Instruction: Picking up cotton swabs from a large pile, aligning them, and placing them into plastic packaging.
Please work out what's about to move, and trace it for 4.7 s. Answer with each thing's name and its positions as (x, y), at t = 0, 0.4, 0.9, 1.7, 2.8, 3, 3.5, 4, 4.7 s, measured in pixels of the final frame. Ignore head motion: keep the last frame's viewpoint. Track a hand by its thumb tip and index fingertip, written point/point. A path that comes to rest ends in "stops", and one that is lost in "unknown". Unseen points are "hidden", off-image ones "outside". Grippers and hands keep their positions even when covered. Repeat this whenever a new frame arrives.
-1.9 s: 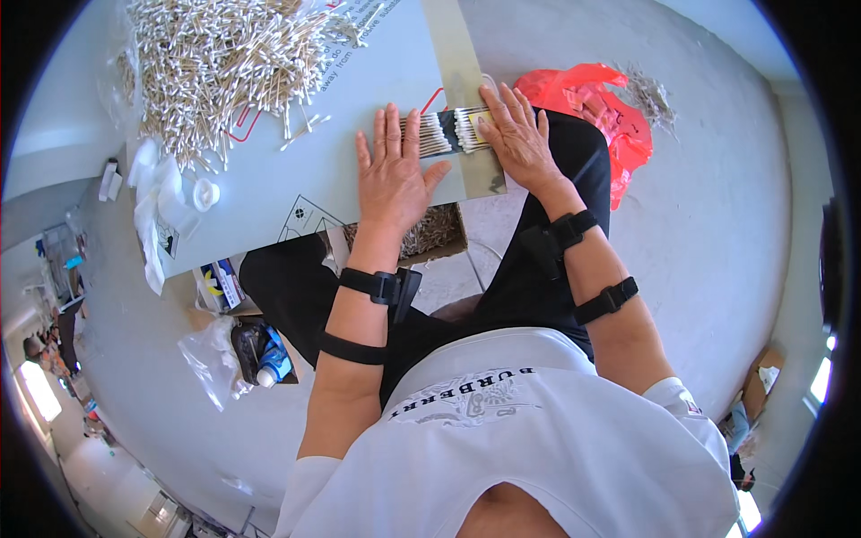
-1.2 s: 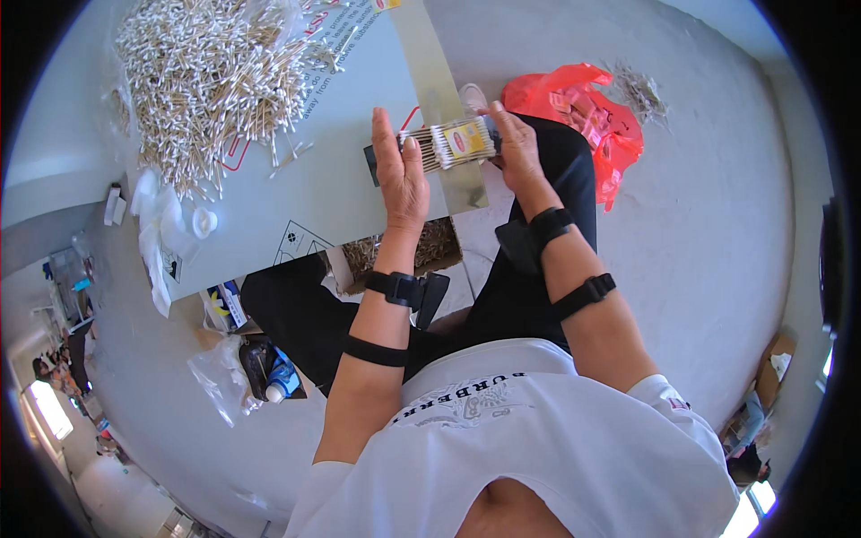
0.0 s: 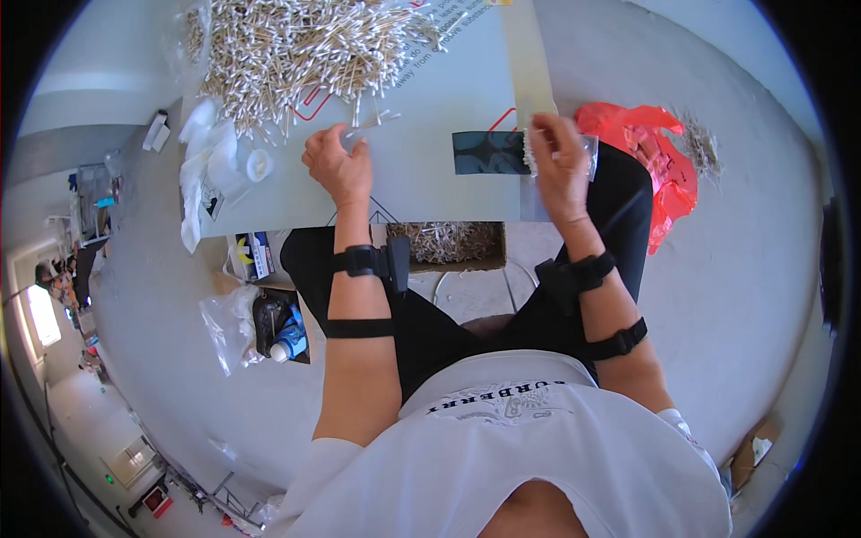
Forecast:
row of cotton swabs: hidden (429, 147) (428, 156) (433, 137) (445, 136) (444, 138) (439, 151) (446, 152) (448, 159)
small bunch of cotton swabs: hidden hidden hidden (444, 110) (444, 110) (444, 110) (444, 110) (444, 110) (442, 130)
left hand: (358, 143)/(343, 126) (415, 151)/(403, 139) (367, 136)/(357, 135) (418, 154)/(418, 134) (460, 172)/(425, 122) (457, 174)/(422, 124) (436, 156)/(406, 119) (415, 140)/(397, 109) (394, 114)/(399, 99)
right hand: (524, 138)/(533, 122) (443, 149)/(438, 130) (446, 157)/(451, 152) (468, 129)/(466, 108) (460, 157)/(464, 149) (462, 163)/(466, 154) (467, 148)/(466, 117) (480, 135)/(476, 115) (465, 129)/(463, 126)

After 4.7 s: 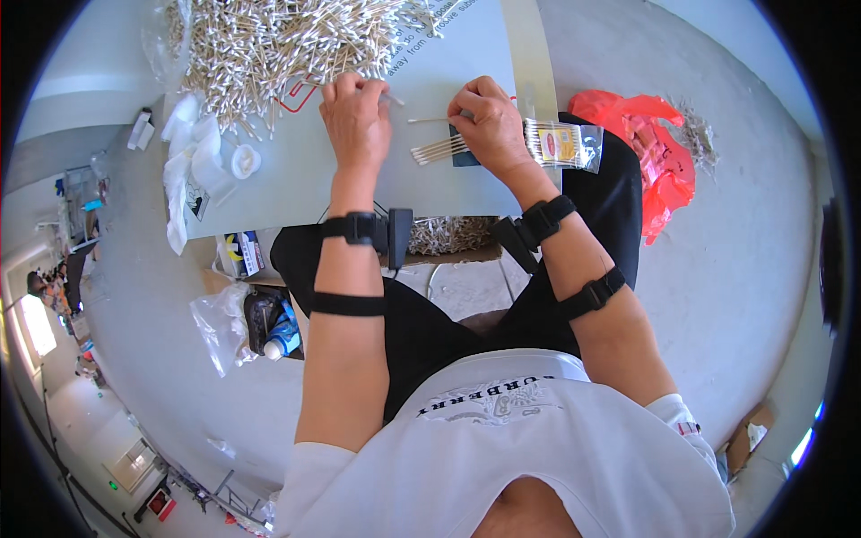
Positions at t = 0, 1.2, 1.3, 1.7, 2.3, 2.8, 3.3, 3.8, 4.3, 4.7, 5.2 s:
small bunch of cotton swabs: (433, 120) (424, 109) (423, 109) (429, 109) (426, 106) (425, 105) (426, 104) (441, 101) (429, 122) stops
left hand: (382, 104)/(386, 88) (380, 104)/(377, 104) (386, 99)/(379, 100) (393, 85)/(391, 80) (380, 104)/(379, 98) (326, 101)/(325, 89) (375, 95)/(371, 93) (420, 97)/(418, 93) (367, 84)/(373, 64) (395, 80)/(388, 29) (397, 66)/(380, 21)
right hand: (457, 118)/(455, 115) (443, 109)/(445, 103) (442, 110)/(444, 104) (445, 112)/(445, 97) (443, 110)/(441, 93) (445, 110)/(447, 95) (452, 104)/(451, 91) (458, 89)/(454, 80) (420, 63)/(434, 63) (392, 55)/(406, 56) (438, 71)/(453, 81)

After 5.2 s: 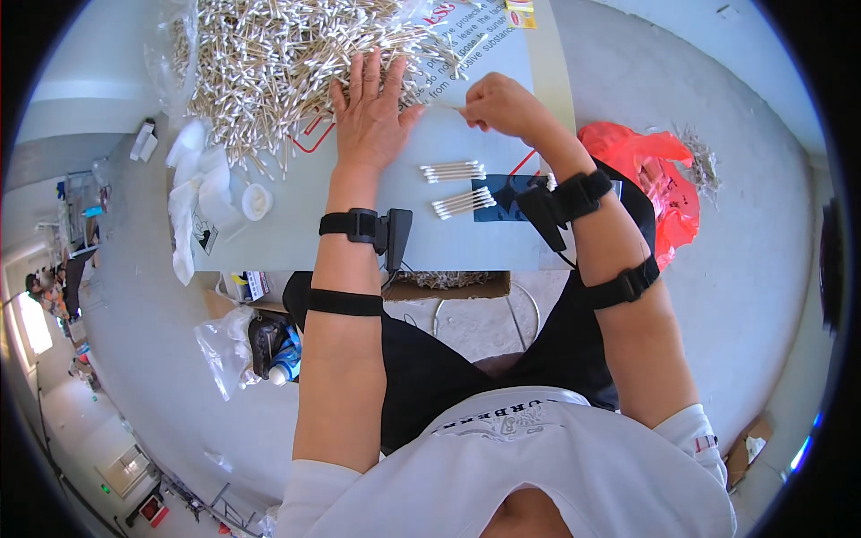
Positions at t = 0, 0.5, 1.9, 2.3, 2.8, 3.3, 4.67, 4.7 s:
clear plastic swab packet with yellow label: (594, 204) (594, 204) (594, 204) (594, 204) (594, 204) (594, 204) (574, 202) (574, 202)
row of cotton swabs: (463, 203) (463, 203) (486, 194) (487, 189) (490, 189) (490, 187) (545, 196) (546, 197)
left hand: (418, 105)/(403, 56) (427, 124)/(418, 77) (450, 151)/(434, 117) (497, 219)/(470, 157) (492, 217)/(472, 160) (493, 218)/(475, 160) (544, 226)/(527, 169) (547, 227)/(531, 169)
right hand: (462, 114)/(475, 124) (419, 61)/(442, 66) (512, 152)/(505, 128) (497, 203)/(491, 162) (510, 192)/(508, 173) (502, 170)/(506, 160) (561, 181)/(573, 147) (560, 181)/(573, 147)

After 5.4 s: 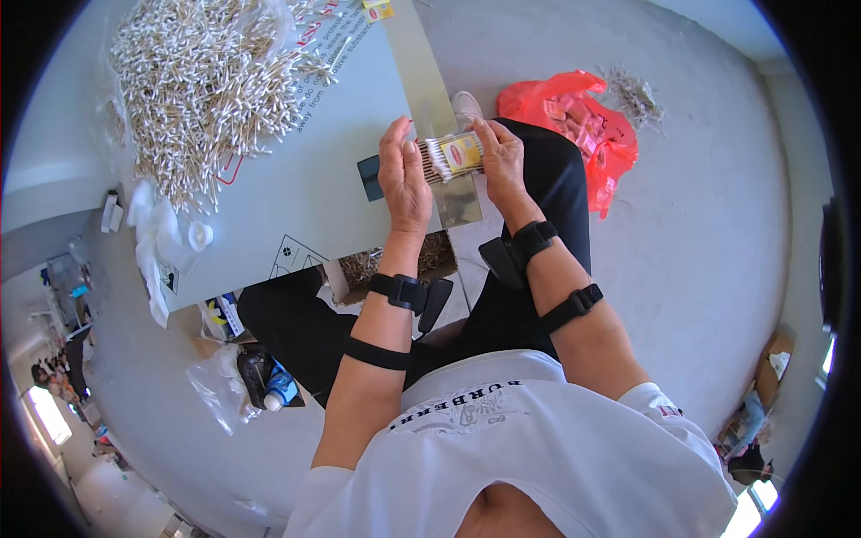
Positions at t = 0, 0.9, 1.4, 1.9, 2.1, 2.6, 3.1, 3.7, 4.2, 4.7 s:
left hand: (410, 140)/(408, 118) (375, 134)/(392, 110) (385, 159)/(396, 133) (403, 151)/(422, 123) (403, 152)/(414, 121) (423, 154)/(417, 124) (428, 152)/(422, 123) (391, 130)/(417, 139) (438, 150)/(422, 134) (480, 203)/(458, 150)
right hand: (475, 119)/(464, 132) (494, 116)/(474, 132) (490, 131)/(483, 129) (505, 133)/(495, 133) (501, 142)/(512, 107) (479, 167)/(463, 130) (453, 169)/(440, 137) (454, 167)/(443, 139) (456, 175)/(440, 141) (464, 171)/(450, 135)

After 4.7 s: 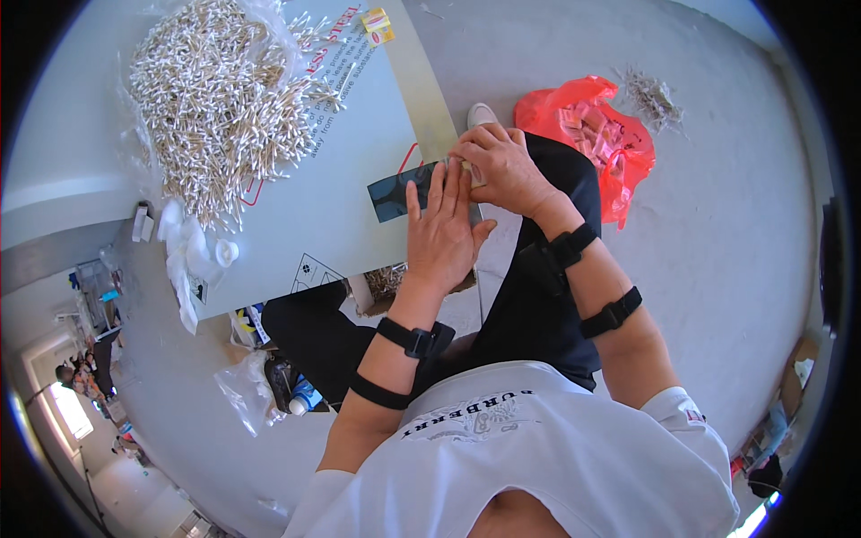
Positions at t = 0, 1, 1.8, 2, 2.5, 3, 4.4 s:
clear plastic swab packet with yellow label: (472, 174) (472, 169) (487, 167) (479, 168) (467, 172) (475, 169) (427, 207)
dark patterned flat card: (400, 194) (400, 194) (400, 194) (400, 194) (400, 194) (408, 191) (422, 191)
left hand: (489, 222)/(465, 170) (482, 209)/(462, 164) (466, 169)/(465, 155) (446, 183)/(434, 163) (475, 218)/(450, 178) (455, 207)/(442, 172) (411, 212)/(408, 205)
right hand: (474, 190)/(458, 156) (477, 196)/(457, 156) (479, 166)/(486, 165) (497, 174)/(505, 126) (477, 193)/(461, 152) (497, 180)/(471, 149) (438, 220)/(422, 188)

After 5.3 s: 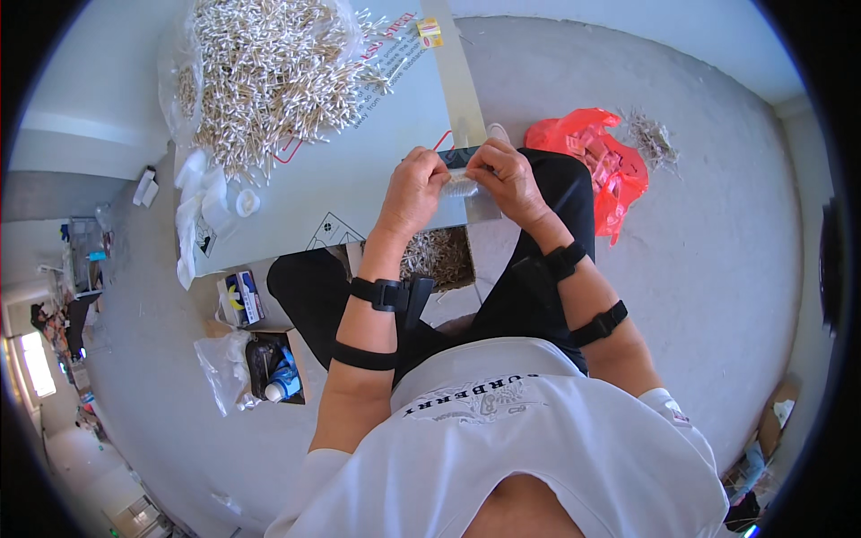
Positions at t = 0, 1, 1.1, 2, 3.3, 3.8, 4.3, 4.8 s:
clear plastic swab packet with yellow label: (459, 184) (463, 192) (461, 194) (455, 190) (449, 188) (457, 188) (457, 188) (428, 195)
left hand: (446, 175)/(438, 172) (457, 193)/(452, 188) (458, 196)/(453, 193) (437, 192)/(438, 186) (427, 187)/(425, 186) (438, 186)/(435, 184) (442, 182)/(441, 181) (419, 182)/(431, 182)
right hand: (471, 175)/(475, 171) (469, 187)/(471, 184) (465, 189)/(468, 189) (467, 187)/(471, 182) (517, 173)/(523, 171) (468, 179)/(472, 176) (464, 179)/(471, 177) (466, 218)/(471, 216)

